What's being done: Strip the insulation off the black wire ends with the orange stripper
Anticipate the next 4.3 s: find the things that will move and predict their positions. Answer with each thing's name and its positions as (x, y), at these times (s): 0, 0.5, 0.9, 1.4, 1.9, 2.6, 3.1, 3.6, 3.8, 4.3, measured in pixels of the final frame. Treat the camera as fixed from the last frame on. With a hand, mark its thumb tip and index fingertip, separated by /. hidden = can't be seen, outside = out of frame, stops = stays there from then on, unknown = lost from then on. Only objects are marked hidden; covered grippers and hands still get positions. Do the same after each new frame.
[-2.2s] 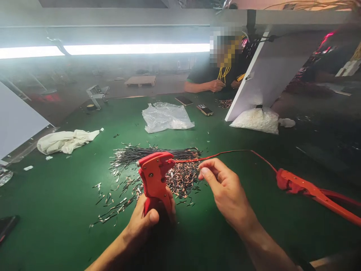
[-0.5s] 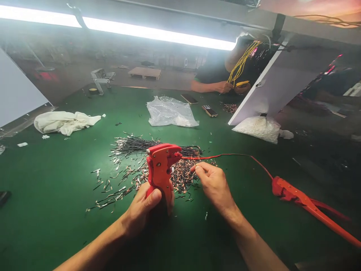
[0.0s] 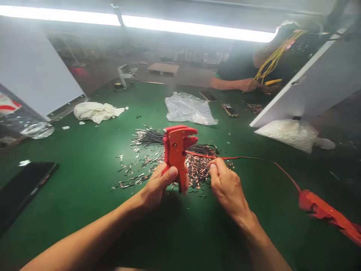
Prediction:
orange wire stripper: (176, 154) (165, 102) (160, 100) (180, 90) (268, 72) (235, 88) (201, 95) (175, 128) (172, 133) (182, 162)
left hand: (177, 168)/(188, 178) (165, 114)/(187, 134) (165, 111)/(180, 133) (189, 100)/(199, 127) (281, 84)/(282, 121) (241, 92)/(242, 127) (203, 97)/(214, 128) (172, 133)/(191, 150) (167, 140)/(190, 156) (190, 189)/(193, 182)
right hand: (212, 165)/(207, 166) (169, 222)/(157, 208) (138, 232)/(130, 205) (130, 203)/(130, 195) (124, 223)/(113, 196) (146, 204)/(142, 188) (152, 222)/(143, 195) (177, 203)/(165, 181) (162, 217)/(149, 197) (222, 160)/(220, 153)

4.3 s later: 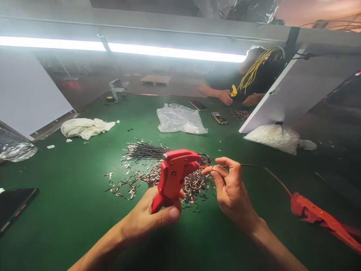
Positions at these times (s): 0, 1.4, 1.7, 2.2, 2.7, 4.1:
orange wire stripper: (171, 179) (176, 186) (178, 186) (184, 188) (181, 189) (178, 185)
short black wire: (213, 172) (223, 185) (219, 194) (213, 198) (202, 197) (208, 189)
left hand: (179, 211)/(184, 200) (183, 216)/(184, 213) (189, 214)/(186, 215) (192, 218)/(191, 225) (189, 215)/(191, 200) (193, 205)/(181, 218)
right hand: (213, 173)/(210, 166) (218, 180)/(211, 177) (210, 190)/(205, 186) (206, 192)/(201, 192) (202, 189)/(196, 192) (203, 185)/(199, 188)

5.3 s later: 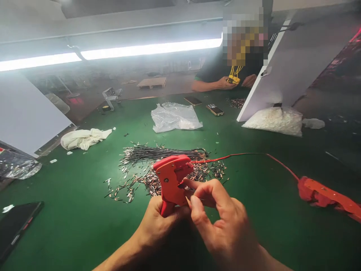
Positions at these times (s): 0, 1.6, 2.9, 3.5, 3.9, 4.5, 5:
orange wire stripper: (172, 187) hidden (171, 187) (166, 180) (177, 187) (173, 187) (173, 183)
short black wire: (191, 203) (188, 224) (199, 216) (208, 189) (199, 198) (217, 183) (218, 190)
right hand: (196, 201)/(195, 207) (200, 228)/(196, 256) (203, 227)/(203, 231) (203, 187)/(196, 186) (184, 196)/(180, 197) (210, 182)/(198, 171) (211, 188)/(202, 185)

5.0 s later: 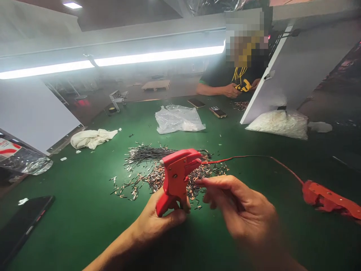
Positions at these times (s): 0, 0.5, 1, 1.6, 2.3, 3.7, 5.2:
orange wire stripper: (175, 181) (179, 183) (177, 184) (176, 184) (180, 183) (178, 181) (172, 188)
short black wire: (219, 188) (218, 185) (220, 193) (218, 196) (215, 191) (211, 191) (199, 194)
left hand: (184, 215)/(186, 206) (187, 221)/(187, 208) (184, 223)/(189, 212) (189, 218)/(185, 218) (190, 237)/(191, 212) (191, 217)/(187, 219) (188, 235)/(199, 213)
right hand: (212, 186)/(203, 184) (211, 182)/(209, 185) (212, 193)/(207, 193) (210, 197)/(208, 197) (209, 192)/(206, 190) (204, 188)/(200, 188) (203, 187)/(192, 190)

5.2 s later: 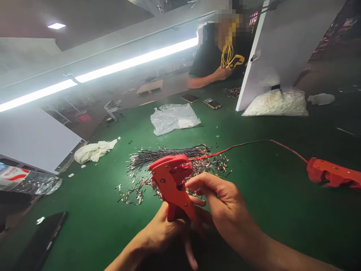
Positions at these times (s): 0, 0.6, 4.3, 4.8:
orange wire stripper: (172, 188) (178, 183) hidden hidden
right hand: (198, 184)/(187, 188) (189, 204)/(181, 199) unknown

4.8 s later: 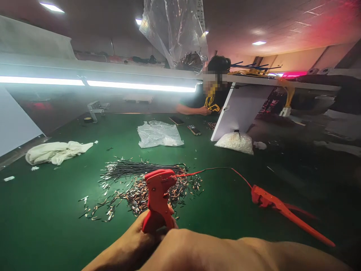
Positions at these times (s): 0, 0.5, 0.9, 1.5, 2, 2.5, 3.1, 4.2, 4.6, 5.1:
orange wire stripper: hidden (154, 196) (155, 196) (160, 199) (161, 202) (162, 204) stops
short black wire: hidden (190, 181) (193, 178) (198, 183) (200, 184) (198, 186) (199, 188) (194, 186) (196, 184) (194, 184)

